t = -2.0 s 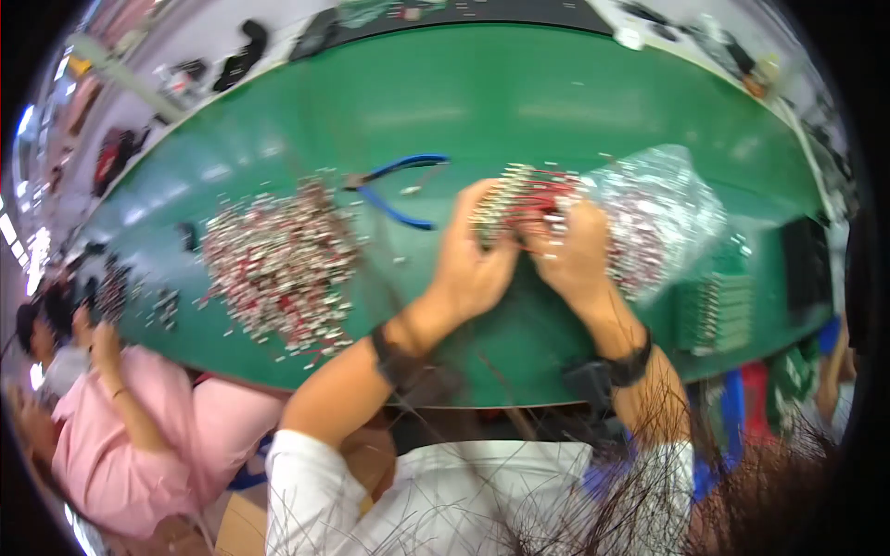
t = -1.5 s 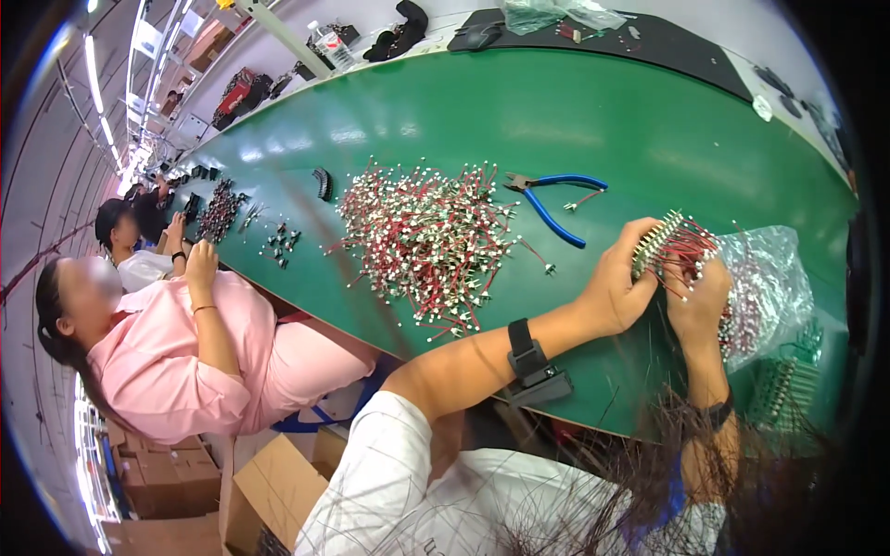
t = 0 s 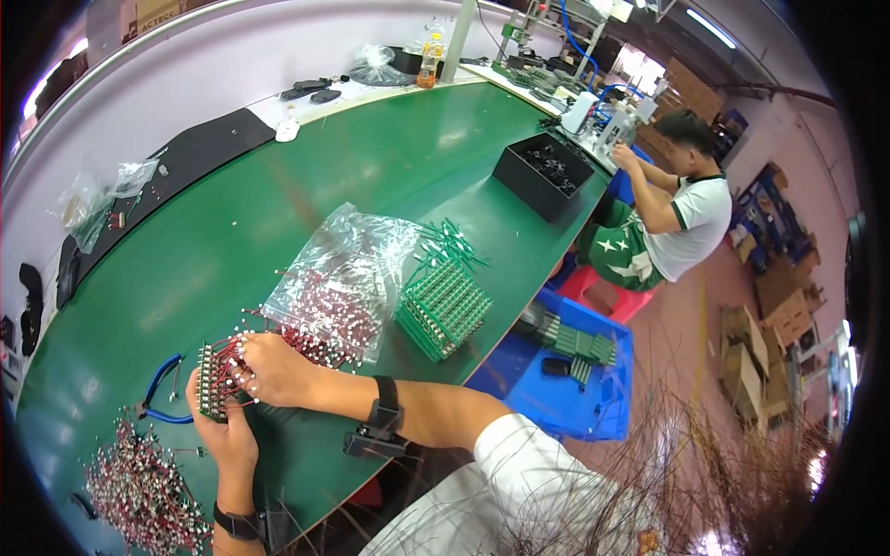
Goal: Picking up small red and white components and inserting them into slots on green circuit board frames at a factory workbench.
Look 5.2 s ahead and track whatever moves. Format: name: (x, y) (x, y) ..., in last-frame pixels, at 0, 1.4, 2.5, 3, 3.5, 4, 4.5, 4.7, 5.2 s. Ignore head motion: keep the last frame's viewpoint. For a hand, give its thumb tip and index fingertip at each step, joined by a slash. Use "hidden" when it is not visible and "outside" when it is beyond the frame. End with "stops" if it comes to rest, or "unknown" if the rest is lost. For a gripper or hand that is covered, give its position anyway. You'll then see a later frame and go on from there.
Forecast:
green circuit board panel with red wires: (213, 379) (226, 363) (225, 348) hidden hidden hidden hidden hidden hidden
black open box: (544, 177) (580, 196) (208, 214) hidden hidden hidden hidden hidden hidden
heap of small black plastic parts: (551, 168) (588, 189) (194, 231) hidden hidden hidden (96, 530) hidden (92, 523)
left hand: (229, 392)/(204, 365) (236, 376)/(212, 350) (242, 358)/(218, 339) (292, 311)/(278, 301) (335, 314)/(344, 307) (333, 294)/(341, 284) (303, 312)/(308, 295) (284, 317)/(289, 298) (238, 357)/(238, 328)
right hand: (235, 370)/(240, 362) (605, 223)/(597, 230) (338, 186)/(308, 189) unknown

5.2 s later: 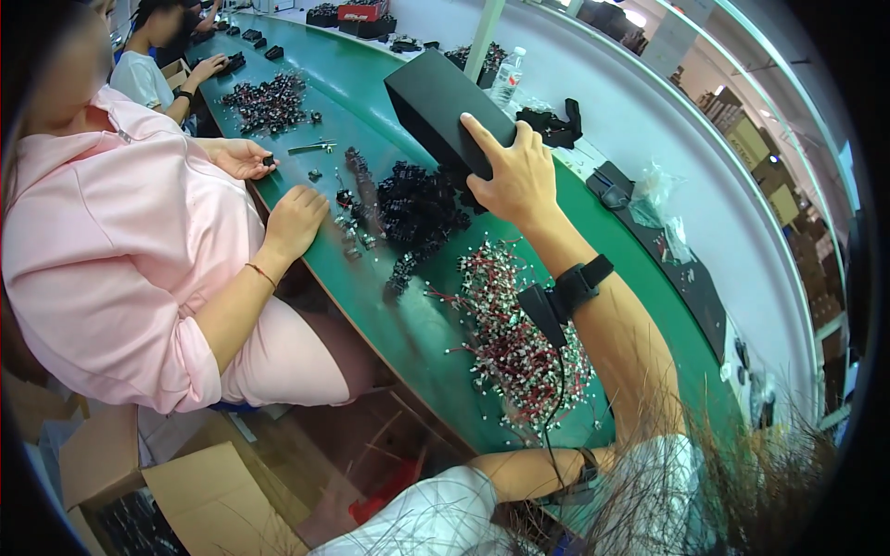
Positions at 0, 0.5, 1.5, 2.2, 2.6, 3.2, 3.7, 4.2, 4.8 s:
green circuit board panel with red wires: hidden hidden hidden (641, 415) (628, 404) (621, 400) (622, 401) (626, 409) (632, 413)
black open box: (451, 118) (448, 117) (487, 141) (822, 399) outside outside stops
bunch of red wires with white connectors: hidden hidden hidden hidden hidden hidden (644, 458) (658, 449) (662, 445)
right hand: (480, 177)/(466, 115) (482, 181)/(469, 119) (516, 209)/(512, 146) unknown

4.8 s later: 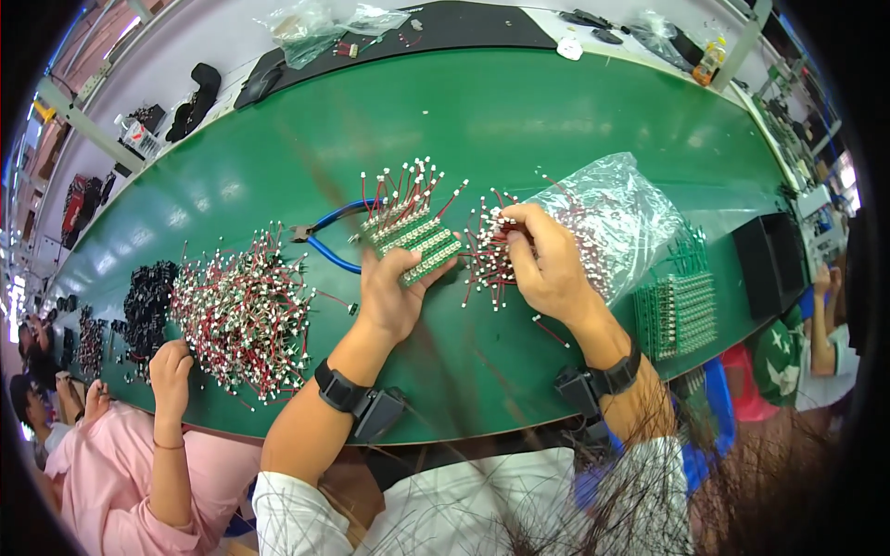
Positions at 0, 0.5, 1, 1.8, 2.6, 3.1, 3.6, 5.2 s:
green circuit board panel with red wires: (412, 240) (416, 243) (415, 244) (423, 248) (433, 248) (444, 251) (452, 253) (446, 259)
bunch of red wires with white connectors: (506, 229) (507, 233) (499, 240) (475, 254) (482, 246) (491, 249) (497, 258) (499, 263)
left hand: (410, 253)/(424, 222) (405, 247)/(432, 223) (414, 255)/(427, 221) (430, 268)/(422, 222) (449, 279)/(438, 227) (456, 283)/(438, 225) (459, 283)/(447, 222) (455, 291)/(446, 229)
right hand: (516, 231)/(506, 216) (514, 234)/(506, 225) (496, 242)/(487, 238) (475, 257)/(468, 254) (473, 254)/(474, 246) (482, 251)/(482, 239) (477, 249)/(479, 236) (471, 266)/(475, 250)

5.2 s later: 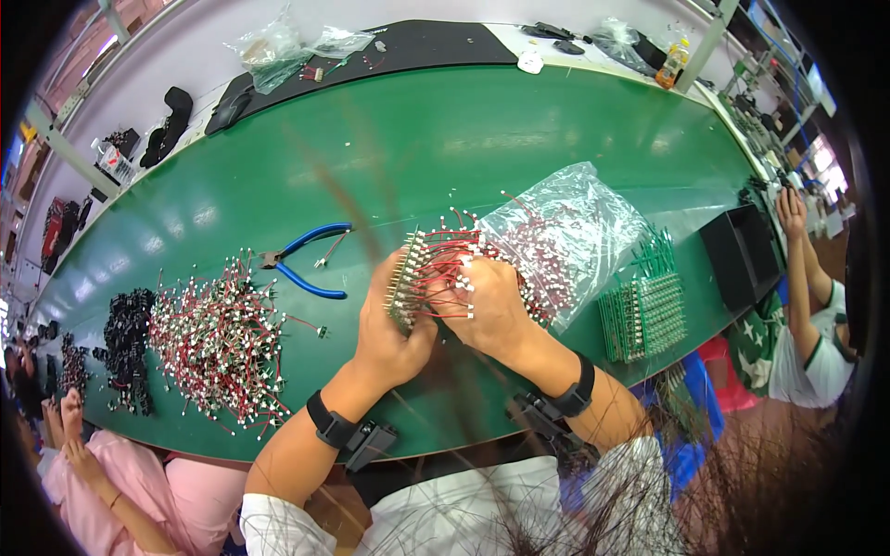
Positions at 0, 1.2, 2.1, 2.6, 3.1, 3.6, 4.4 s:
green circuit board panel with red wires: (407, 279) (406, 281) (409, 282) (400, 276) (347, 255) (403, 276) (412, 276)
left hand: (419, 310)/(406, 251) (421, 307)/(402, 252) (417, 312)/(409, 257) (418, 299)/(400, 250) (369, 276)/(347, 234) (416, 300)/(397, 247) (420, 308)/(411, 253)
right hand: (432, 285)/(435, 269) (426, 293)/(438, 272) (439, 286)/(437, 269) (436, 278)/(439, 267) (448, 269)/(450, 266) (432, 283)/(437, 270) (433, 291)/(442, 275)

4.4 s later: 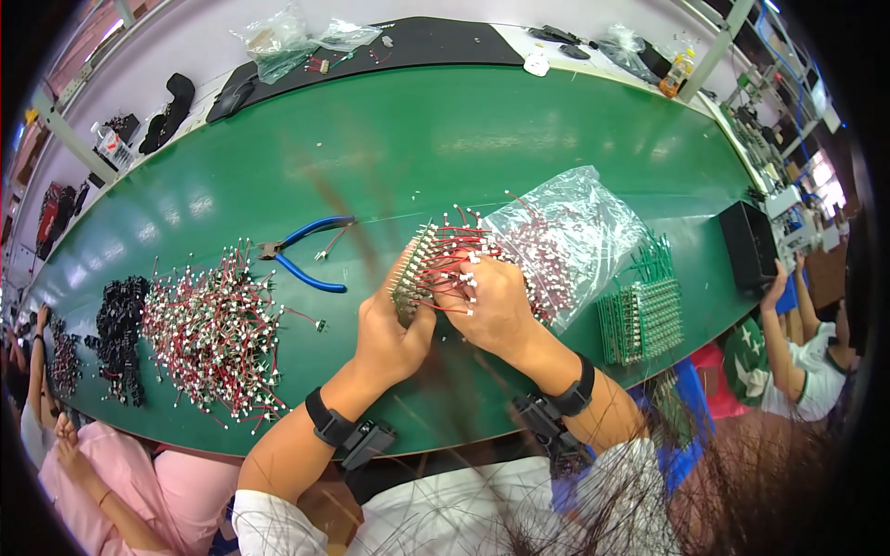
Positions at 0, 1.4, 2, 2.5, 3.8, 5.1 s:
green circuit board panel with red wires: (414, 271) (377, 247) (397, 258) (407, 261) (428, 263) (385, 247)
bunch of red wires with white connectors: (462, 278) (445, 273) (450, 279) (456, 281) (470, 277) (440, 280)
left hand: (421, 304)/(415, 248) (392, 271)/(385, 239) (408, 281)/(404, 253) (416, 288)/(399, 239) (426, 302)/(426, 252) (401, 274)/(399, 249)

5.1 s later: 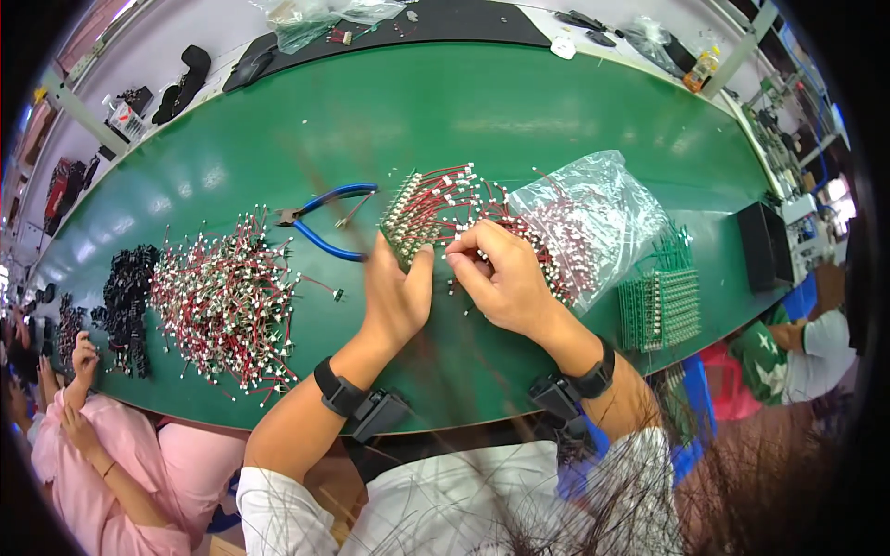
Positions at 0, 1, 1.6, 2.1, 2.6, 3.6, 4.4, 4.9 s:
green circuit board panel with red wires: (410, 217) (440, 234) (446, 235) (447, 235) (449, 235) (448, 238) (408, 215) (412, 216)
bunch of red wires with white connectors: (466, 253) (482, 253) (486, 256) (486, 261) (487, 260) (486, 259) (461, 254) (451, 265)
left hand: (425, 245)/(424, 219) (451, 267)/(443, 216) (448, 273)/(442, 215) (450, 270)/(446, 215) (449, 271)/(449, 218) (454, 271)/(456, 235) (424, 240)/(424, 216) (425, 244)/(425, 225)

